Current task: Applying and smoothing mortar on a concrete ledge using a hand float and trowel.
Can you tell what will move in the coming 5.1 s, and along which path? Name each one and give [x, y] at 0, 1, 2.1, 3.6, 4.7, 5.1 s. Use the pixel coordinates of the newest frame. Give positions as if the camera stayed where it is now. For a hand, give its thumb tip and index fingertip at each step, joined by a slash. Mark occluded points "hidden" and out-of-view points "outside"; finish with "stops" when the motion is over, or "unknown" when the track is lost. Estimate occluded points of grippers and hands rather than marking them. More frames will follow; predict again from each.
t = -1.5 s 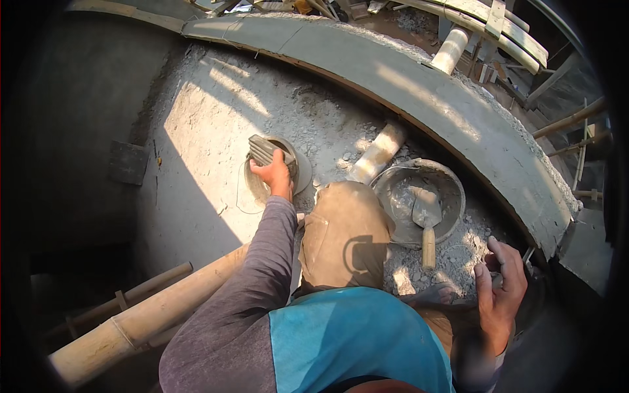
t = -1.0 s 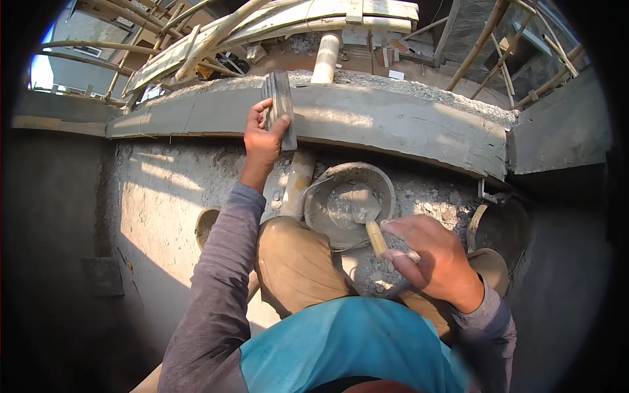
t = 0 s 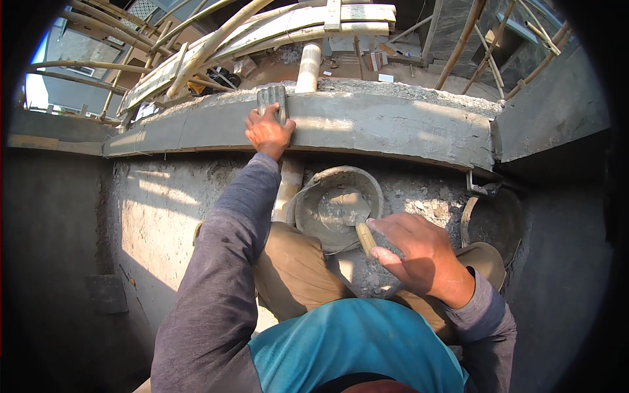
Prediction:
grey ridged hand float: [273, 110] [276, 109] [308, 104] [427, 117] [372, 108] [243, 126]
left hand: [290, 120]/[275, 104] [294, 121]/[278, 104] [327, 120]/[311, 100] [443, 139]/[430, 115] [391, 126]/[377, 106] [264, 129]/[245, 121]
right hand: [377, 250]/[374, 221] [373, 250]/[369, 218] [377, 250]/[388, 216] [397, 275]/[420, 237] [392, 264]/[419, 229] [394, 271]/[412, 239]

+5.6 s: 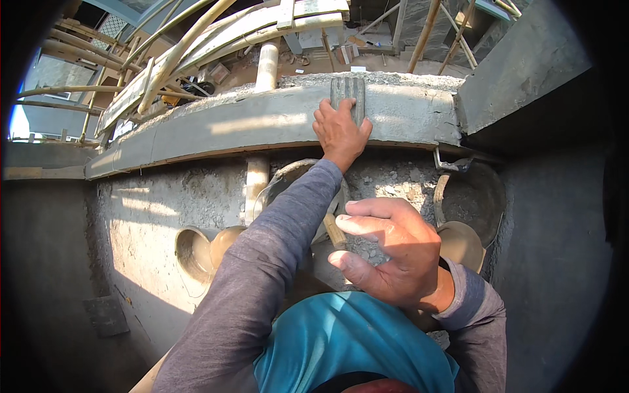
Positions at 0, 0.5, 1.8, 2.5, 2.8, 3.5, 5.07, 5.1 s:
grey ridged hand float: [348, 103] [357, 95] [335, 96] [277, 101] [262, 106] [286, 102] [206, 128] [196, 134]
left hand: [366, 118]/[351, 97] [377, 114]/[365, 101] [355, 110]/[345, 99] [294, 111]/[279, 97] [283, 112]/[269, 102] [305, 112]/[293, 101] [224, 129]/[211, 120] [211, 134]/[198, 127]
right hand: [333, 258]/[348, 222] [335, 253]/[348, 217] [339, 250]/[353, 211] [340, 244]/[350, 203] [344, 246]/[357, 205] [338, 224]/[349, 190] [330, 207]/[335, 181] [330, 208]/[335, 181]

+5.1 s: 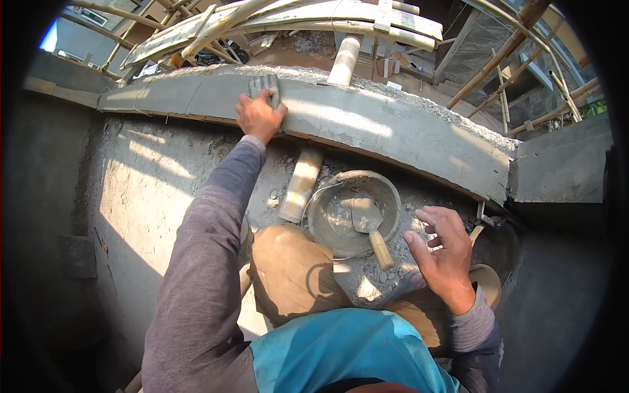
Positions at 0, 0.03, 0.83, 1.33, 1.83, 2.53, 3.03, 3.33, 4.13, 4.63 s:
grey ridged hand float: [265, 98] [251, 101] [320, 94] [337, 96] [235, 144] [271, 101] [359, 105] [361, 101] [230, 105] [409, 140]
left hand: [286, 107]/[273, 92] [269, 107]/[255, 94] [334, 113]/[328, 93] [350, 114]/[340, 92] [253, 155]/[244, 135] [283, 112]/[275, 93] [374, 126]/[367, 101] [375, 121]/[369, 97] [247, 101]/[231, 92] [405, 153]/[400, 127]

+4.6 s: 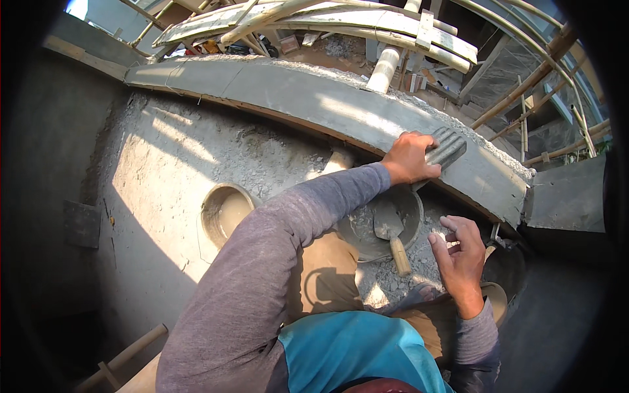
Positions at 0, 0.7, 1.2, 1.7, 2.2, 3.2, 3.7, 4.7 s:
grey ridged hand float: [439, 153] [313, 161] [214, 177] [230, 214] [229, 222] [261, 73] [235, 82] [251, 84]
left hand: [435, 165]/[432, 140] [305, 166]/[313, 147] [213, 176]/[206, 161] [226, 232]/[223, 209] [223, 223]/[222, 215] [275, 77]/[258, 68] [248, 80]/[228, 78] [261, 85]/[243, 78]
right hand: [431, 236]/[442, 218] [492, 229]/[503, 211] [489, 232]/[493, 216] [480, 229]/[483, 212] [466, 232]/[472, 215] [452, 231]/[457, 218] [450, 230]/[455, 217] [439, 230]/[444, 217]

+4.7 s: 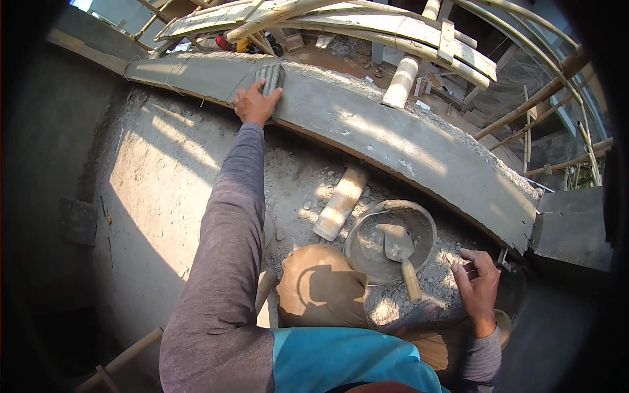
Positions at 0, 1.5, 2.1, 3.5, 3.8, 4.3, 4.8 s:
grey ridged hand float: [268, 86] [276, 114] [270, 125] [398, 128] [256, 80] [409, 142] [252, 137]
wooden-handled steel trowel: [404, 258] [419, 262] [366, 118] [402, 257] stops
left hand: [280, 90]/[259, 80] [274, 105]/[260, 92] [259, 119]/[257, 115] [404, 138]/[391, 114] [266, 75]/[246, 72] [413, 149]/[399, 127] [267, 138]/[246, 128]
right hand: [456, 265]/[462, 252] [428, 303]/[430, 278] [386, 168]/[383, 136] [422, 287]/[430, 265] [422, 291]/[431, 269] stops

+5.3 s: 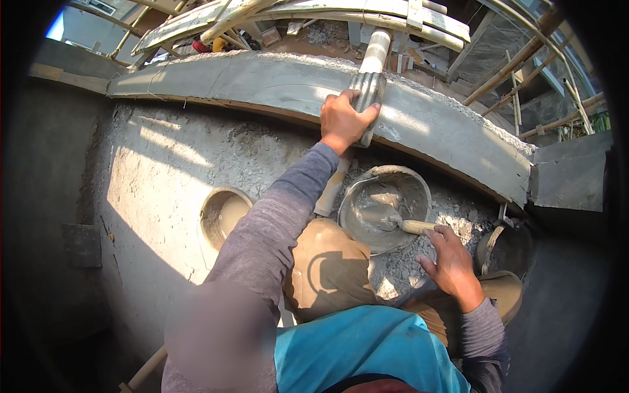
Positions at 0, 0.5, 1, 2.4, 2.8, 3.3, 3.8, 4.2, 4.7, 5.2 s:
grey ridged hand float: [366, 103] [282, 129] [318, 90] [350, 83] [290, 62] [310, 67] [245, 61] [341, 88] [259, 78] [374, 101]
left hand: [376, 105]/[355, 92] [297, 134]/[276, 119] [335, 91]/[309, 81] [362, 88]/[342, 70] [306, 60]/[285, 51] [315, 61]/[300, 51] [253, 55]/[236, 52] [345, 97]/[332, 78] [273, 75]/[253, 70] [379, 121]/[369, 98]

